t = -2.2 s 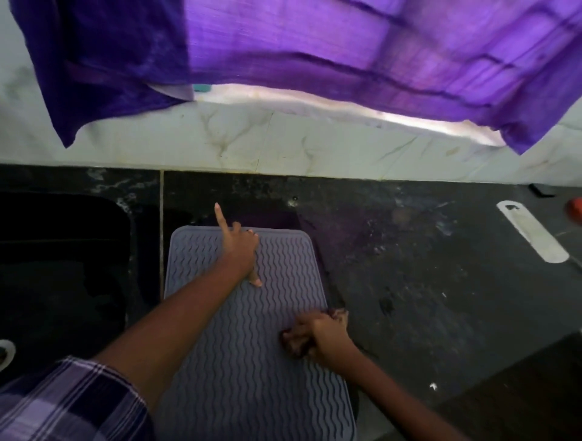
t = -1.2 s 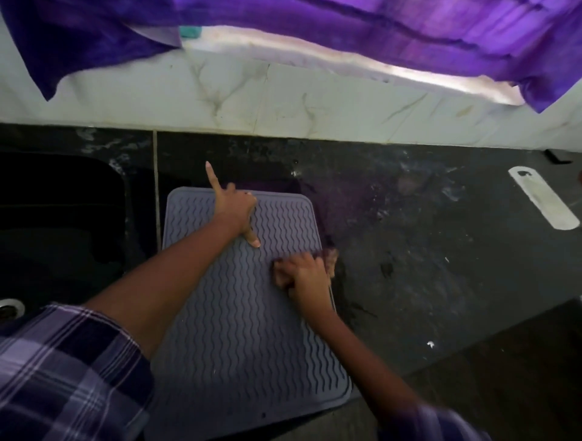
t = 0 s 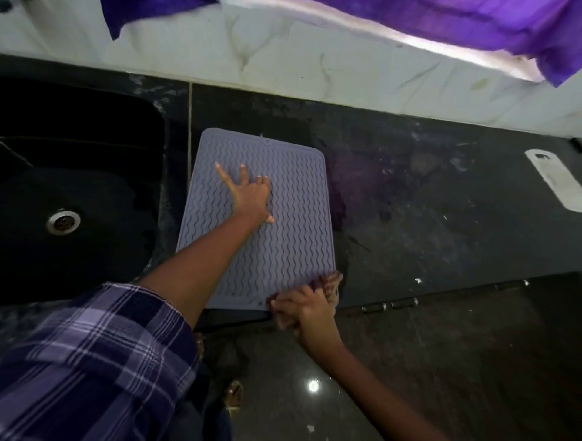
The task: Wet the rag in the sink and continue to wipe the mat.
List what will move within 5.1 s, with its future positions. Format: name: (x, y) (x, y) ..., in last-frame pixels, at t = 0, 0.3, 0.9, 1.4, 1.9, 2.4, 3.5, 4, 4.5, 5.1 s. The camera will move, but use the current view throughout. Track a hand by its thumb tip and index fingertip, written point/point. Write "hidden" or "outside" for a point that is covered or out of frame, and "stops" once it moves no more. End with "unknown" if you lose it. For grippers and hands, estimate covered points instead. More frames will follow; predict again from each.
brown patterned rag: (309, 298) (315, 272) (331, 142) (332, 209) (320, 179) (336, 148) (327, 216) (335, 300) (334, 305) (389, 299)
left hand: (272, 221)/(262, 176) (274, 221)/(262, 175) (282, 194)/(290, 150) (282, 190)/(287, 154) (282, 188)/(287, 156) (280, 196)/(285, 159) (285, 195)/(292, 165) (284, 220)/(288, 186) (275, 247)/(286, 207) (271, 251)/(283, 210)
right hand: (284, 332)/(272, 311) (294, 270)/(282, 257) (336, 152)/(323, 147) (320, 228)/(305, 220) (308, 190)/(299, 188) (327, 150)/(320, 148) (327, 222)/(315, 222) (297, 340)/(292, 323) (304, 315)/(293, 303) (346, 290)/(335, 277)

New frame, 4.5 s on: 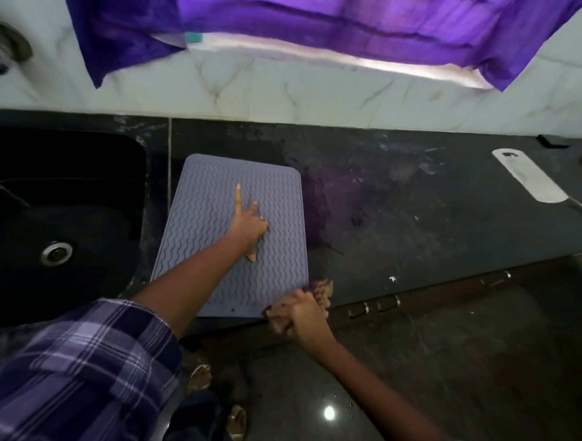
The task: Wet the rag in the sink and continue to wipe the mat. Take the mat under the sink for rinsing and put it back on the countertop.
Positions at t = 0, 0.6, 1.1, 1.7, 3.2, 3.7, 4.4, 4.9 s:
grey silicone drying mat: (235, 232) (236, 232) (237, 243) (237, 239) outside outside outside outside
brown patterned rag: (302, 304) (352, 295) (396, 226) stops
left hand: (252, 258)/(261, 221) (249, 262)/(259, 224) (206, 166)/(208, 162) (192, 148)/(192, 143) outside outside outside outside
right hand: (280, 319)/(270, 309) (319, 291)/(310, 282) (354, 213)/(362, 210) (285, 158)/(287, 155) outside outside outside outside

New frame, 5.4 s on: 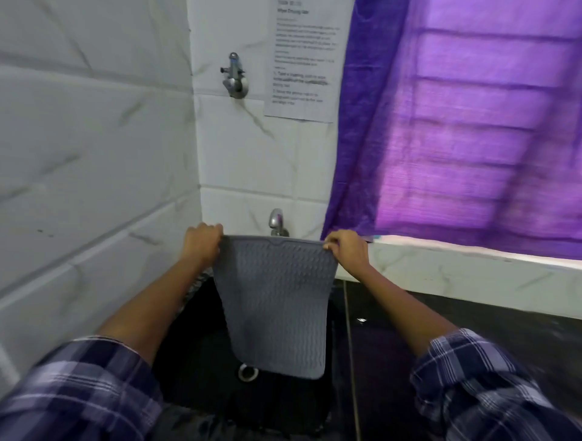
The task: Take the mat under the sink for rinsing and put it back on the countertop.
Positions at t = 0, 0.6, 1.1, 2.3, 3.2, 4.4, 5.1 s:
grey silicone drying mat: (276, 304) (442, 305) (444, 361) (421, 377) (425, 390) (428, 395) (429, 398)
left hand: (212, 240)/(214, 232) (368, 234)/(368, 228) (373, 264)/(370, 259) (371, 431)/(367, 421) outside/(366, 434) outside/(367, 435) outside/(367, 437)
right hand: (326, 244)/(325, 245) (528, 240)/(527, 236) (487, 272)/(487, 269) outside outside outside outside

